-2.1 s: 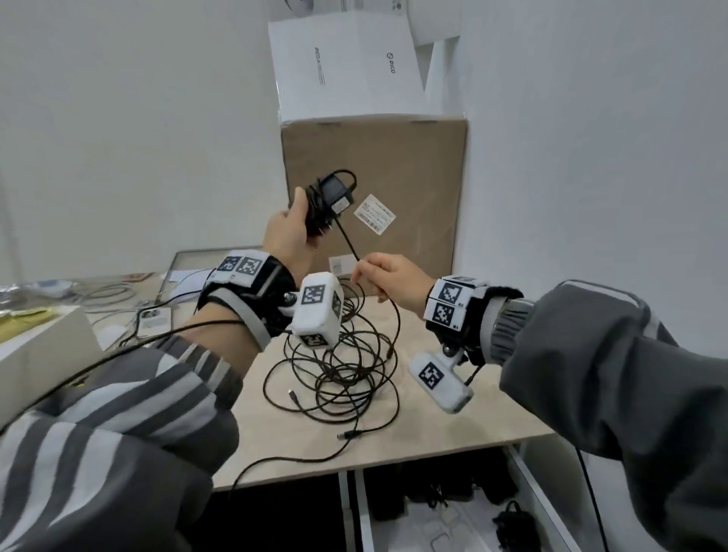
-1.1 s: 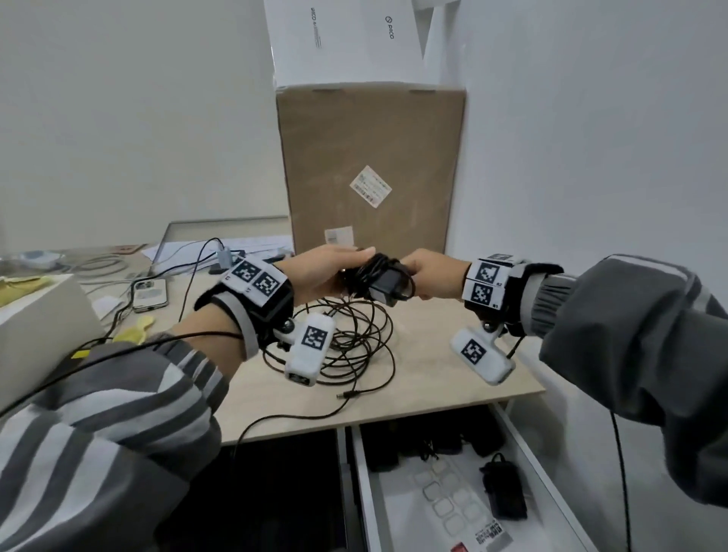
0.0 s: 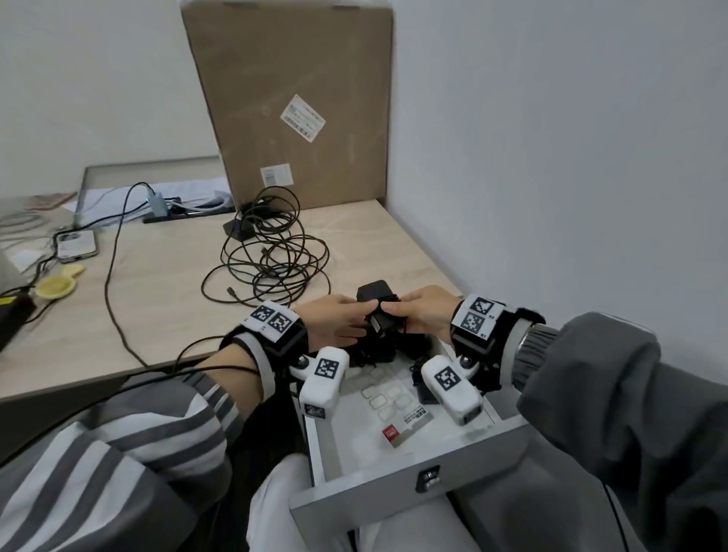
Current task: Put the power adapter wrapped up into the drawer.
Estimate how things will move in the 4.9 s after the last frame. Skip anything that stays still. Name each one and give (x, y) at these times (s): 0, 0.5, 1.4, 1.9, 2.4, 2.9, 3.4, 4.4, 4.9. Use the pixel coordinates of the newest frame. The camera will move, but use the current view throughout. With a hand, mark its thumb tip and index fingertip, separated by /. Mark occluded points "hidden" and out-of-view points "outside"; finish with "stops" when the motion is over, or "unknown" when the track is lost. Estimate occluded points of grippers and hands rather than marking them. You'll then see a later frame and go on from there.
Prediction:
black power adapter with cord: (381, 310) (395, 376) (396, 380) (386, 365) stops
black power adapter with cord: (239, 229) (239, 229) (239, 229) (239, 229) (239, 229) (239, 229) (239, 229) (239, 229) (221, 242)
long black data cable: (276, 259) (276, 259) (276, 259) (276, 259) (276, 259) (276, 249) (291, 249) (295, 259) (293, 262)
left hand: (379, 300)/(379, 313) (399, 371)/(394, 378) (404, 362)/(392, 377) (365, 330)/(366, 337) (226, 278)/(236, 277) (225, 250)/(232, 249) (268, 241)/(267, 236) (212, 225)/(236, 213) (219, 245)/(218, 231)
right hand: (381, 310)/(382, 316) (414, 349)/(416, 351) (419, 311)/(414, 312) (375, 300)/(368, 297) (272, 277)/(264, 261) (321, 234)/(338, 218) (322, 230)/(329, 230) (335, 204)/(341, 213) (328, 202)/(334, 211)

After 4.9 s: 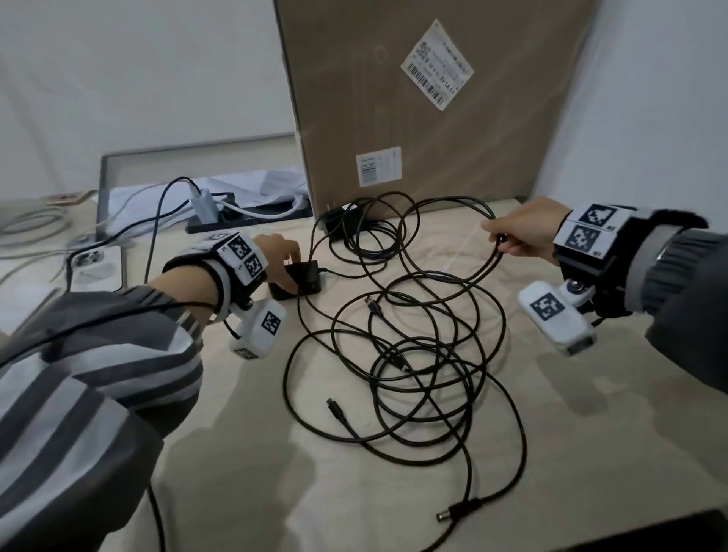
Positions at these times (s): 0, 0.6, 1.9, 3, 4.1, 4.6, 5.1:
black power adapter with cord: (298, 279) (237, 51) (532, 162) outside (371, 276) (441, 218) (522, 337)
long black data cable: (421, 328) (410, 322) (546, 466) stops
left hand: (296, 286)/(293, 258) (246, 25)/(214, 64) (559, 179)/(485, 93) unknown
right hand: (482, 224)/(492, 240) (478, 242)/(482, 237) outside/(706, 41) (612, 309)/(625, 369) (538, 328)/(512, 346) (507, 324)/(492, 368) (506, 271)/(551, 304)

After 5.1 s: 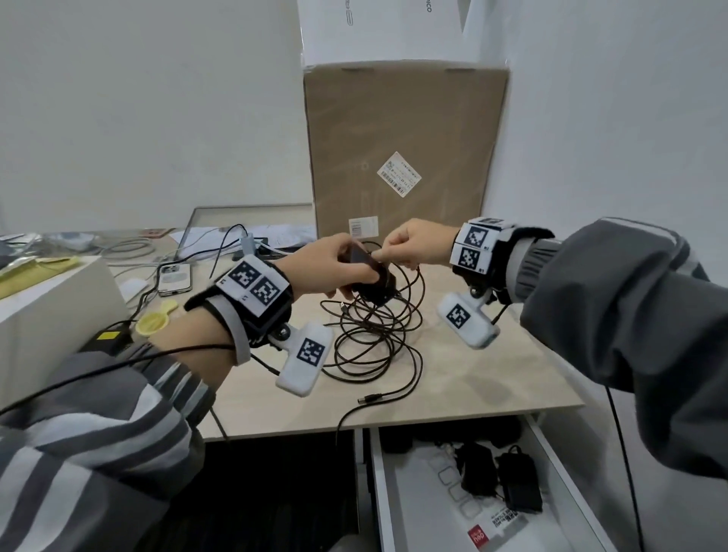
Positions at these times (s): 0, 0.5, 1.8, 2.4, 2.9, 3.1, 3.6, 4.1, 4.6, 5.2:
black power adapter with cord: (371, 277) (341, 213) (330, 243) (377, 289) (417, 322) (436, 333) (474, 389) (475, 437) (449, 464) (438, 479)
long black data cable: (373, 332) (373, 332) (373, 332) (373, 332) (373, 332) (373, 332) (373, 332) (373, 332) (381, 355) (366, 348)
left hand: (375, 275)/(370, 260) (329, 212)/(319, 212) (326, 220)/(317, 220) (381, 267)/(384, 273) (428, 301)/(415, 313) (443, 311)/(431, 318) (484, 372)/(479, 391) (401, 437)/(395, 442) (418, 444)/(418, 448) (370, 424)/(377, 436)
right hand: (372, 257)/(387, 269) (357, 242)/(351, 263) (372, 202)/(380, 223) (393, 300)/(401, 306) (444, 309)/(421, 312) (453, 329)/(442, 320) (468, 430)/(474, 378) (478, 482)/(483, 448) (444, 493)/(476, 491) (427, 488)/(449, 489)

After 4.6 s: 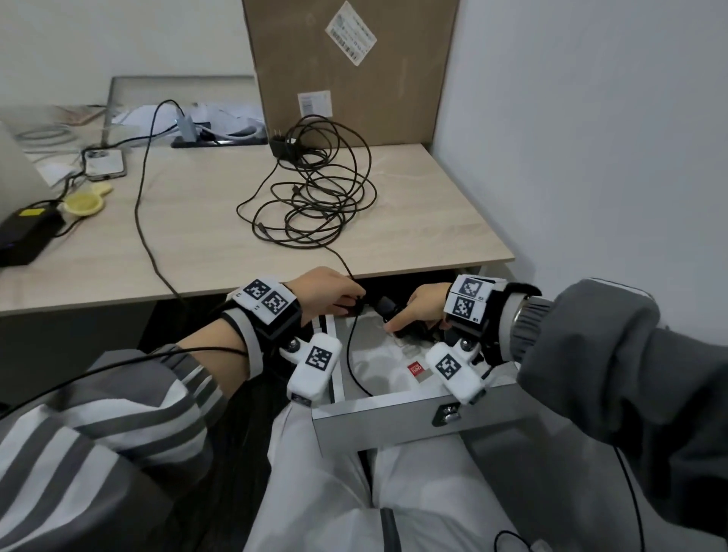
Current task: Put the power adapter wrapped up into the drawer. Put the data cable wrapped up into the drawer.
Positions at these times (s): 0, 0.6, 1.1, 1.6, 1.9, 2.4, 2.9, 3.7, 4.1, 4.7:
black power adapter with cord: (392, 312) (385, 329) (376, 329) (377, 322) stops
long black data cable: (321, 199) (315, 197) (313, 195) (312, 194) (323, 174) (326, 190) (332, 204) (333, 177) (354, 102) (386, 12)
left hand: (362, 289)/(363, 295) (317, 274)/(325, 285) (312, 275)/(319, 284) (305, 258)/(318, 262) (325, 210)/(343, 208) (264, 194)/(276, 190) (294, 161)/(283, 168) (293, 151)/(297, 148) (232, 134)/(224, 147) outside/(349, 6)
right hand: (384, 326)/(412, 324) (373, 331)/(391, 329) (378, 331)/(383, 321) (379, 319)/(394, 314) (341, 244)/(344, 234) (395, 89)/(384, 94) (329, 90)/(337, 75) (359, 62)/(352, 69) (411, 9)/(396, 20) outside

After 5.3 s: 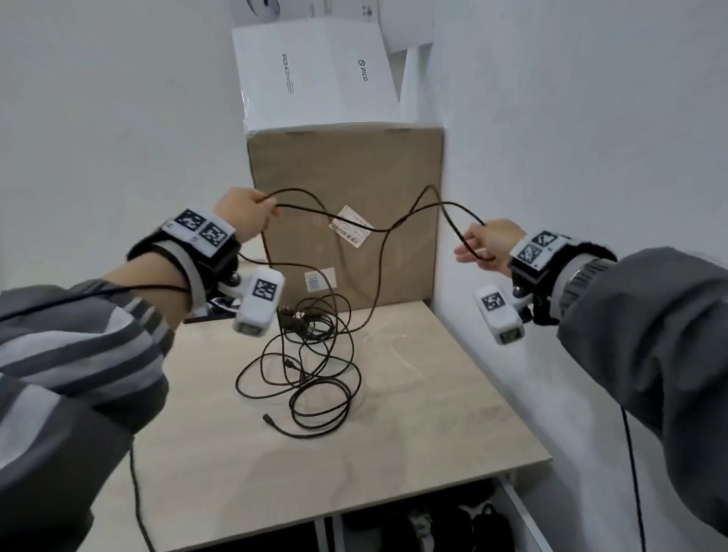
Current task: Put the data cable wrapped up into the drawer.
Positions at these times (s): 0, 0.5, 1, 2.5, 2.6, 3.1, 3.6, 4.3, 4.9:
long black data cable: (381, 225) (350, 273) (402, 275) (425, 93) (405, 118) (417, 172) (426, 231) (399, 205) (397, 240)
left hand: (271, 194)/(280, 213) (169, 233)/(188, 244) (214, 299)/(221, 306) (331, 143)/(335, 165) (308, 132)/(313, 151) (317, 180)/(321, 198) (411, 238)/(409, 251) (269, 240)/(258, 265) (301, 189)/(294, 222)
right hand: (473, 231)/(465, 240) (499, 297)/(492, 301) (485, 202)/(475, 205) (490, 239)/(485, 243) (491, 260)/(487, 264) (494, 287)/(484, 289) (432, 232)/(418, 200) (544, 194)/(526, 197) (476, 286)/(473, 293)

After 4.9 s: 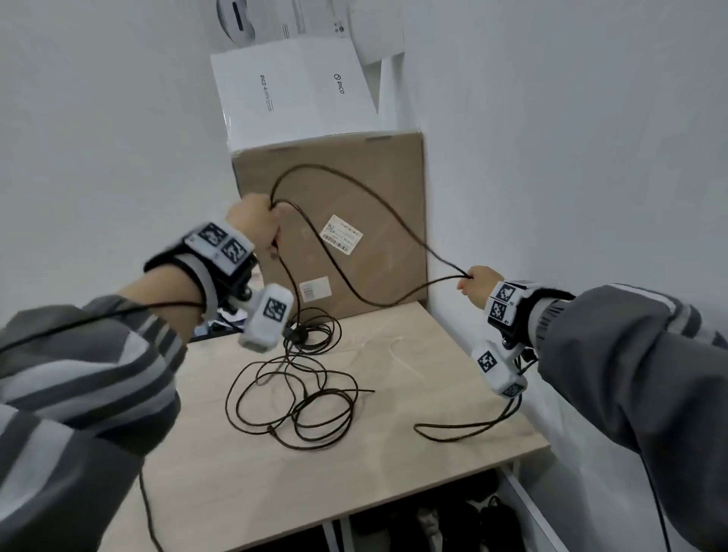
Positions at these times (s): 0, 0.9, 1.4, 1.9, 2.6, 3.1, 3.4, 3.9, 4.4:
long black data cable: (381, 245) (378, 226) (345, 268) (345, 350) (300, 266) (292, 227) (300, 248) (293, 288) (324, 313)
left hand: (284, 203)/(279, 236) (306, 305)/(300, 324) (200, 215)/(217, 240) (254, 281)/(236, 303) (205, 301)/(205, 322) (162, 302)/(171, 322) (226, 264)/(239, 276) (302, 284)/(305, 303) (319, 330)/(325, 347)
right hand: (463, 283)/(461, 290) (407, 221)/(395, 235) (460, 242)/(444, 244) (361, 269)/(375, 254) (368, 263)/(367, 278) (418, 270)/(407, 280) (368, 281)/(366, 297) (291, 333)/(291, 332) (324, 298)/(322, 306)

